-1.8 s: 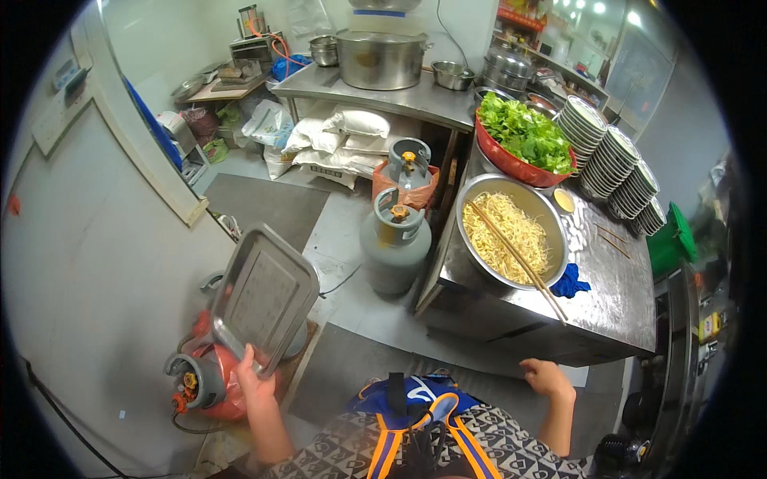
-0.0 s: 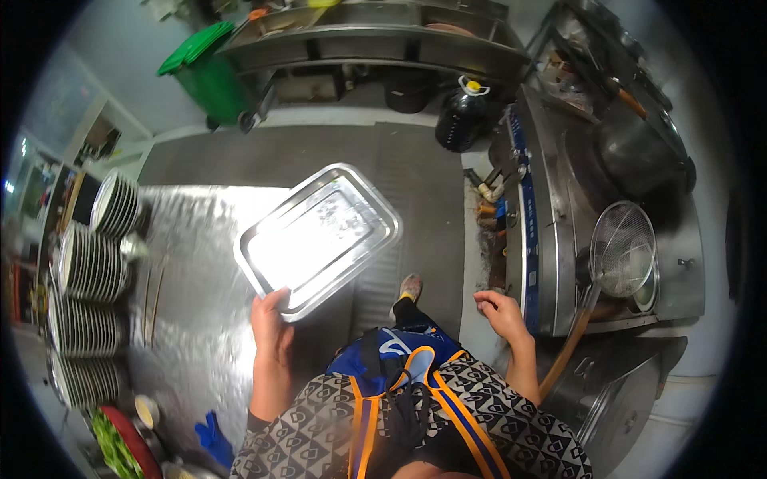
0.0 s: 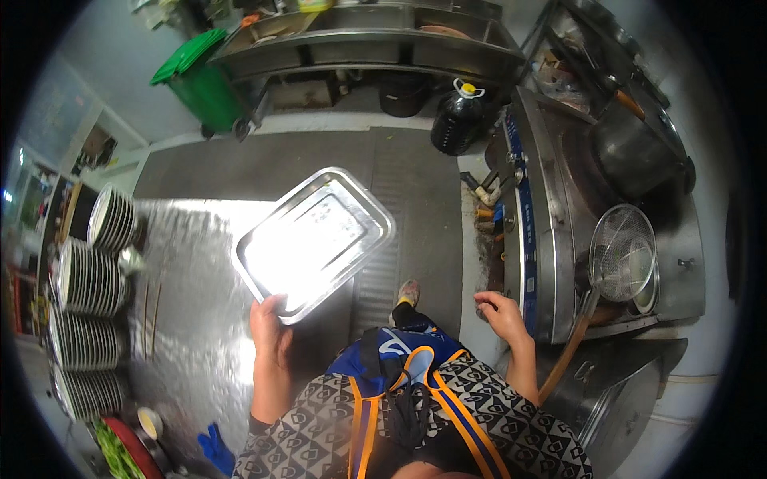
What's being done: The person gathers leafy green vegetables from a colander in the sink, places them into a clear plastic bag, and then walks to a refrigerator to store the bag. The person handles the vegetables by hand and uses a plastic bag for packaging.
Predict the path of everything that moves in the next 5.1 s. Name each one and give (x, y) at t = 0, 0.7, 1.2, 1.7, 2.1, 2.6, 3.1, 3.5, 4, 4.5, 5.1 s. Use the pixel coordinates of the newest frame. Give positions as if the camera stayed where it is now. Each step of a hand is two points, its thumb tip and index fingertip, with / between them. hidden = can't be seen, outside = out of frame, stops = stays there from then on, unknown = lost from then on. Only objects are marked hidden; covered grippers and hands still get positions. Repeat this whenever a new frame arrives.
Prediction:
rectangular metal tray: (314, 244) (318, 96) (325, 41) (325, 30) (321, 33) (323, 35) (323, 35) stops
bunch of scallions and leafy greens: hidden (441, 35) (441, 35) (441, 35) (439, 45) (441, 50) (443, 53) (444, 55) (440, 44) (444, 55) (442, 51)
left hand: (278, 292)/(275, 281) (295, 117)/(294, 117) (303, 48)/(302, 50) (321, 31)/(322, 34) (323, 30)/(325, 33) (322, 30)/(323, 32) (322, 30)/(322, 32) (324, 28)/(324, 30) (323, 30)/(322, 33) (323, 32)/(322, 34) (327, 28)/(326, 31)
right hand: (484, 304)/(478, 296) (472, 163)/(468, 161) (442, 53)/(440, 55) (432, 50)/(429, 50) (440, 50)/(438, 48) (452, 45)/(451, 45) (454, 52)/(458, 48) (466, 47)/(472, 46) (452, 38)/(451, 43) (443, 47)/(456, 53) (431, 45)/(443, 52)

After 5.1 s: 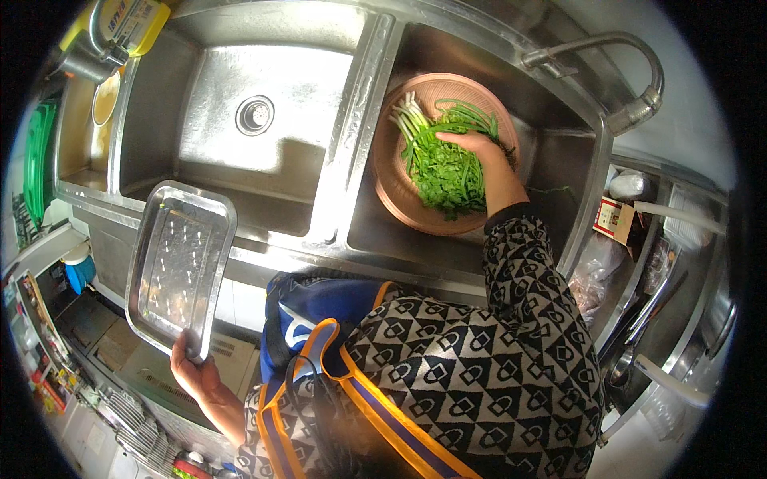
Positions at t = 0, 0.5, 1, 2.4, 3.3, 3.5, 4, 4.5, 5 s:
rectangular metal tray: (181, 268) (183, 267) (186, 266) (233, 214) (352, 278) (411, 276) (538, 309) (540, 325) (552, 331)
bunch of scallions and leafy greens: (449, 159) (449, 160) (447, 162) (465, 159) stops
left hand: (178, 336)/(179, 332) (179, 335)/(180, 329) (179, 333)/(182, 327) (189, 276)/(183, 256) (268, 294)/(271, 276) (324, 292)/(326, 273) (507, 312)/(514, 304) (521, 316)/(520, 309) (564, 308)/(554, 305)
right hand: (435, 136)/(459, 129) (442, 151)/(470, 134) (446, 152)/(467, 149) (420, 202)/(424, 190) (505, 332)/(513, 335) (510, 336)/(536, 337) (552, 324)/(561, 316) (577, 332)/(582, 330) (518, 360)/(541, 351)

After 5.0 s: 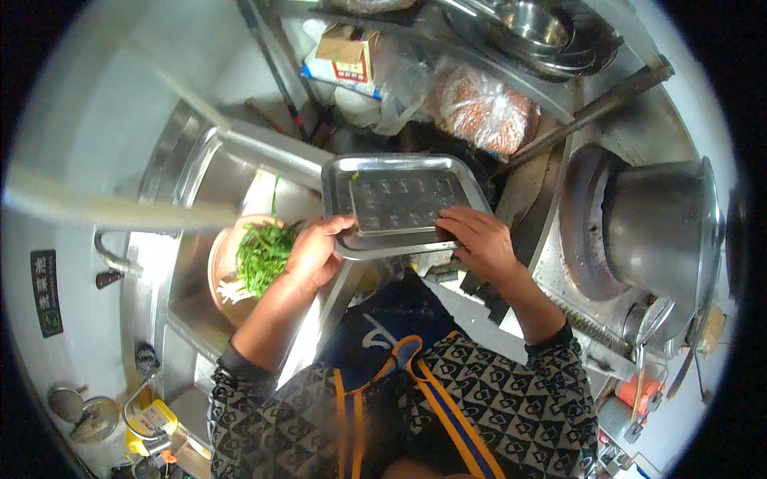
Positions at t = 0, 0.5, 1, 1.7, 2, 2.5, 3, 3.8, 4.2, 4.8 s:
rectangular metal tray: (405, 205) (497, 155) (442, 145) (419, 107) (420, 82) (412, 66) (406, 63) hidden hidden hidden
crumpled translucent plastic cover bag: (405, 96) (399, 84) (385, 50) (378, 55) (379, 53) (377, 59) (374, 64) (381, 72) hidden hidden
left hand: (347, 206)/(360, 208) (419, 125)/(407, 107) (389, 73)/(390, 70) (380, 81)/(381, 80) (386, 74)/(387, 75) (375, 79)/(378, 82) (372, 84)/(374, 85) (377, 303)/(377, 279) (290, 400)/(277, 390) (336, 477)/(324, 475)
right hand: (453, 250)/(440, 219) (511, 197)/(519, 194) (474, 154)/(472, 145) (451, 106)/(445, 109) (449, 74)/(446, 75) (441, 49)/(440, 50) (423, 53)/(429, 50) (446, 183)/(450, 163) (371, 259)/(358, 236) (326, 409)/(310, 413)

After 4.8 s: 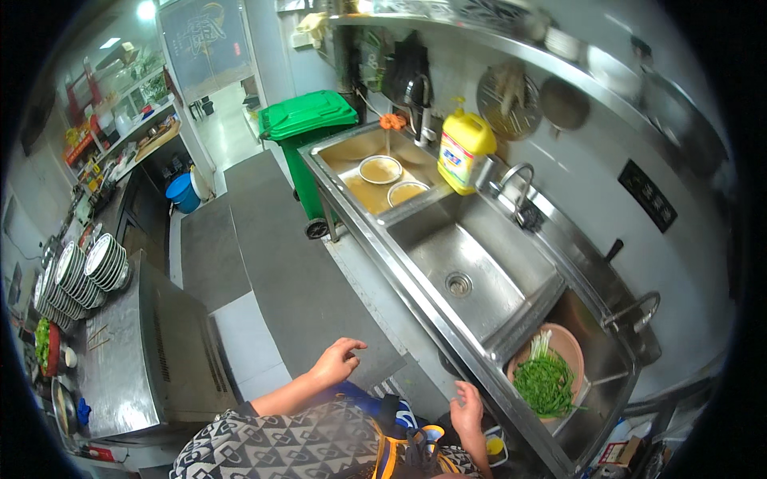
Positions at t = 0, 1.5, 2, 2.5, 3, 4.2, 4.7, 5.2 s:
clear plastic bag with handles: hidden hidden hidden outside outside (278, 3) (280, 31) (254, 76)
left hand: (356, 360)/(364, 347) (220, 165)/(221, 168) (269, 58)/(271, 54) (284, 3)/outside outside outside (288, 20)/(290, 22) (263, 60)/(261, 62)
right hand: (454, 401)/(458, 384) (302, 146)/(300, 140) (282, 129)/(285, 123) (286, 131)/(286, 128) (286, 131)/(287, 130) (288, 131)/(288, 130) (288, 132)/(289, 130) (284, 113)/(306, 112)

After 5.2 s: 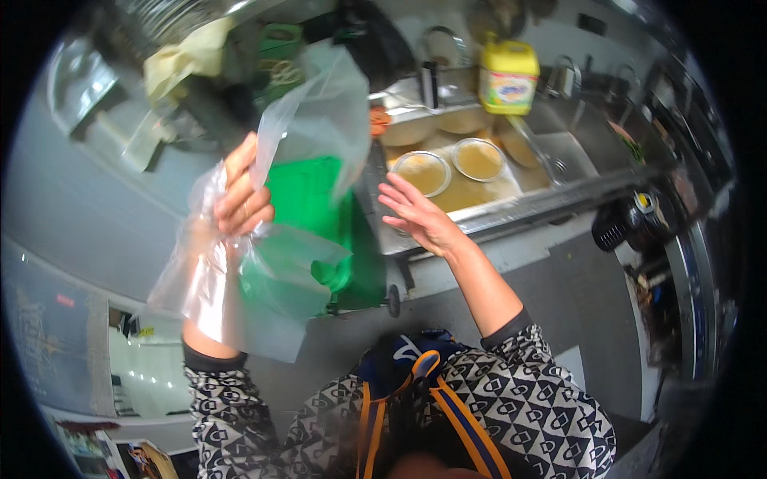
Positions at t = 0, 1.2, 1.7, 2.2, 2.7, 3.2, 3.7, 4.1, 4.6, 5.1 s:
clear plastic bag with handles: (273, 210) (631, 180) (652, 196) (655, 185) (630, 164) (618, 154) (633, 153) (641, 163) (631, 164) (617, 170)
left hand: (236, 147)/(260, 146) (603, 143)/(602, 144) (655, 190)/(653, 174) (649, 174)/(646, 174) (626, 151)/(624, 152) (616, 145)/(611, 142) (635, 147)/(631, 148) (636, 147)/(632, 149) (625, 152)/(625, 153) (620, 162)/(617, 164)
right hand: (403, 209)/(391, 179) (658, 208)/(654, 206) (660, 191)/(657, 192) (675, 173)/(671, 171) (638, 157)/(632, 157) (623, 144)/(619, 149) (624, 137)/(624, 141) (628, 140)/(628, 145) (624, 149)/(621, 153) (614, 144)/(613, 146)

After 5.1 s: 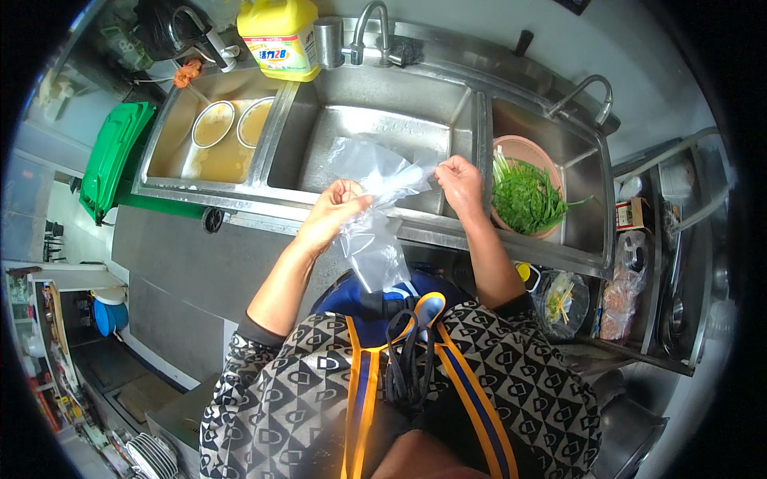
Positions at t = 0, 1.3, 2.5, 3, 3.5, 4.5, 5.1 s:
bunch of scallions and leafy greens: (525, 194) (525, 194) (530, 195) (512, 201) (514, 203) (510, 207) (508, 211)
clear plastic bag with handles: (375, 206) (370, 174) (361, 210) (385, 223) (377, 235) (377, 242) (380, 244)
left hand: (362, 197)/(359, 198) (322, 163)/(315, 154) (300, 204)/(308, 208) (333, 231)/(338, 233) (326, 240)/(331, 242) (331, 250)/(334, 251) (338, 254)/(339, 254)
right hand: (435, 167)/(435, 170) (412, 127)/(415, 126) (507, 189)/(513, 180) (520, 186)/(513, 176) (552, 216)/(549, 219) (498, 189)/(522, 175) (505, 195)/(527, 182)

